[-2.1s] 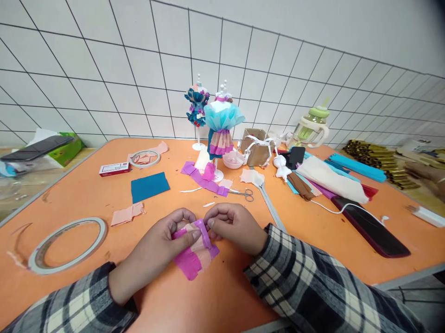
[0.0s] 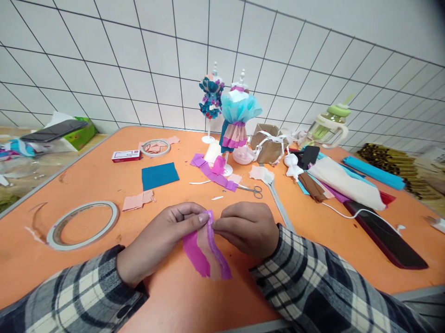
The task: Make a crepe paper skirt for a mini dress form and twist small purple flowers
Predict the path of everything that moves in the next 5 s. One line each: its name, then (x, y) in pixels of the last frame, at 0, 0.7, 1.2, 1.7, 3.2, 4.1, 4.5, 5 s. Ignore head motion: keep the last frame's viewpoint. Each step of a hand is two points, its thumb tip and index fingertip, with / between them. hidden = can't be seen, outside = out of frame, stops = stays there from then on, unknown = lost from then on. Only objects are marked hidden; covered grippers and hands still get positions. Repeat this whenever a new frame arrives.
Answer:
magenta, peach and purple crepe paper skirt piece: (207, 250) (207, 265) (211, 265) (211, 247) (210, 243) (208, 234) (213, 237) (215, 223)
left hand: (210, 214)/(209, 222) (215, 222)/(214, 225) (211, 227)/(216, 229) (210, 233)/(215, 231) (211, 224)/(209, 220) (210, 214)/(204, 216) (213, 218)/(211, 206) (205, 211)/(215, 209)
right hand: (217, 232)/(213, 230) (217, 226)/(211, 224) (215, 225)/(218, 221) (211, 226)/(216, 227) (211, 225)/(215, 227) (210, 222)/(209, 221) (212, 214)/(213, 213) (221, 201)/(226, 200)

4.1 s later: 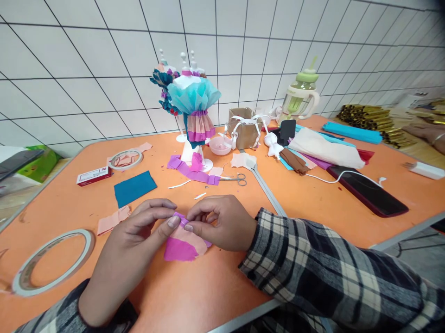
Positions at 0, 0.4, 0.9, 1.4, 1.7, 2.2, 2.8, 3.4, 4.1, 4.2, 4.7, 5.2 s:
magenta, peach and purple crepe paper skirt piece: (185, 240) (191, 241) (191, 226) (194, 222) (197, 222) (197, 224) (194, 227) (182, 230) (185, 234) (186, 234) (185, 237) (190, 233)
left hand: (182, 219)/(180, 222) (187, 222)/(187, 209) (177, 217)/(189, 212) (179, 220)/(174, 212) (181, 219)/(177, 221) (184, 220)/(182, 209) (185, 222)/(182, 222) (179, 218)/(174, 219) (182, 220)/(178, 222) (184, 222)/(180, 223) (187, 223)/(185, 224) (192, 231)/(190, 220)
right hand: (184, 228)/(185, 226) (186, 218)/(189, 216) (192, 202)/(200, 199) (193, 202)/(199, 199) (192, 204)/(197, 202) (195, 201)/(200, 201) (190, 213)/(196, 209) (183, 221)/(187, 214) (182, 225)/(187, 219) (182, 224)/(188, 220) (188, 225)/(191, 222) (193, 224)/(198, 221)

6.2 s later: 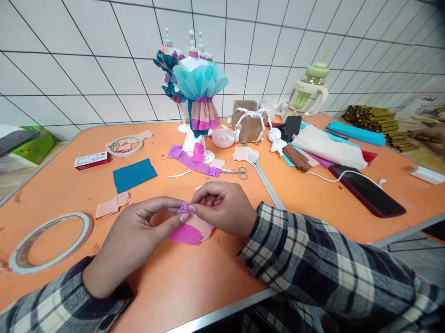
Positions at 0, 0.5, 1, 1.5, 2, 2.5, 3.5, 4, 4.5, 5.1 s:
magenta, peach and purple crepe paper skirt piece: (191, 226) (196, 211) (190, 207) (192, 208) (193, 205) (189, 212) (192, 211) (193, 213) (195, 211) (189, 208)
left hand: (191, 214)/(188, 210) (187, 207)/(183, 204) (172, 204)/(173, 193) (175, 208)/(178, 195) (174, 203)/(172, 203) (170, 198)/(169, 201) (183, 209)/(176, 205) (179, 206)/(177, 209) (174, 207)/(177, 208) (177, 209)/(176, 184)
right hand: (191, 209)/(191, 208) (196, 195)/(202, 194) (195, 193)/(204, 195) (195, 193)/(202, 195) (196, 191)/(203, 197) (193, 196)/(200, 196) (194, 195)/(202, 197) (195, 198)/(202, 199) (197, 195)/(205, 196) (193, 197)/(203, 199)

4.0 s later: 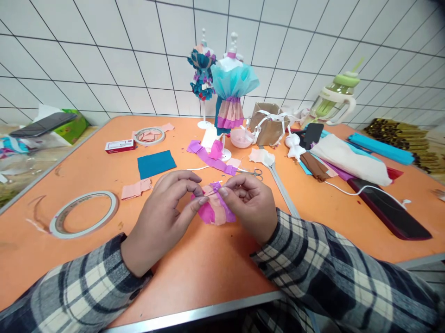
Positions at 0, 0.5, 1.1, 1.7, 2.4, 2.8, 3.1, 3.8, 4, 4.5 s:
magenta, peach and purple crepe paper skirt piece: (214, 204) (216, 202) (210, 199) (204, 212) (205, 220) (210, 221) (210, 218) (213, 218) stops
left hand: (201, 195)/(199, 198) (197, 196)/(199, 197) (200, 198)/(200, 175) (206, 197)/(202, 199) (204, 201)/(200, 205) (208, 209)/(208, 211) (203, 203)/(200, 208) (207, 204)/(205, 211) (208, 205)/(207, 210) (207, 205)/(209, 210)
right hand: (218, 190)/(223, 192) (220, 188)/(226, 190) (216, 189)/(223, 192) (205, 202)/(207, 193) (205, 208)/(203, 204) (214, 208)/(210, 208) (206, 207)/(207, 203) (207, 208)/(210, 207) (209, 208)/(211, 207) (212, 209)/(215, 207)

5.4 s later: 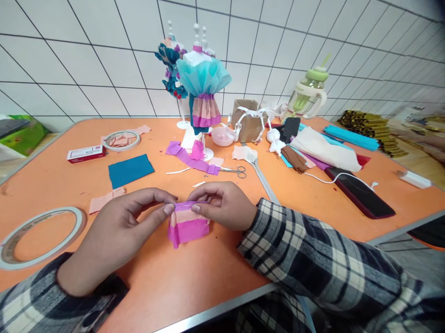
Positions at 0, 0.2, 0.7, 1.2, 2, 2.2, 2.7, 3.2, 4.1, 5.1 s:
magenta, peach and purple crepe paper skirt piece: (187, 222) (186, 213) (184, 193) (192, 214) (190, 220) (191, 216) (192, 216) (192, 219) stops
left hand: (178, 207)/(176, 209) (172, 199)/(169, 203) (165, 189)/(163, 193) (182, 206)/(182, 209) (182, 209)/(180, 210) (183, 208)/(182, 207) (185, 210)/(185, 210) (188, 211)/(186, 212) (187, 209)/(185, 210) (183, 206)/(181, 211)
right hand: (191, 209)/(186, 205) (200, 200)/(193, 190) (196, 209)/(195, 188) (191, 203)/(191, 199) (186, 212)/(187, 212) (187, 207)/(189, 208) (188, 206)/(193, 206) (190, 211)/(193, 210) (195, 210)/(196, 208) (195, 207)/(199, 205)

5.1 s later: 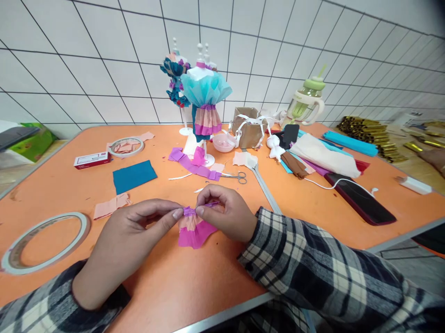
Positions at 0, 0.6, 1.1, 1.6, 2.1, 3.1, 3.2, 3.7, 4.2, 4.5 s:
magenta, peach and purple crepe paper skirt piece: (194, 228) (198, 229) (187, 223) (190, 232) (187, 231) (189, 233) (188, 235) (189, 230) (194, 235) (188, 231)
left hand: (186, 212)/(183, 217) (188, 210)/(184, 213) (188, 212)/(188, 215) (185, 219)/(188, 222) (184, 214)/(186, 219) (184, 214)/(183, 220) (184, 212)/(184, 218) (188, 212)/(188, 216) (191, 218)/(193, 218) (185, 210)/(185, 214)
right hand: (197, 213)/(201, 211) (200, 204)/(194, 201) (192, 214)/(197, 214) (194, 220)/(196, 219) (196, 219)/(197, 218) (189, 218)/(193, 220) (186, 218)/(189, 219) (188, 217)/(191, 215) (186, 220)/(197, 214) (187, 218)/(190, 209)

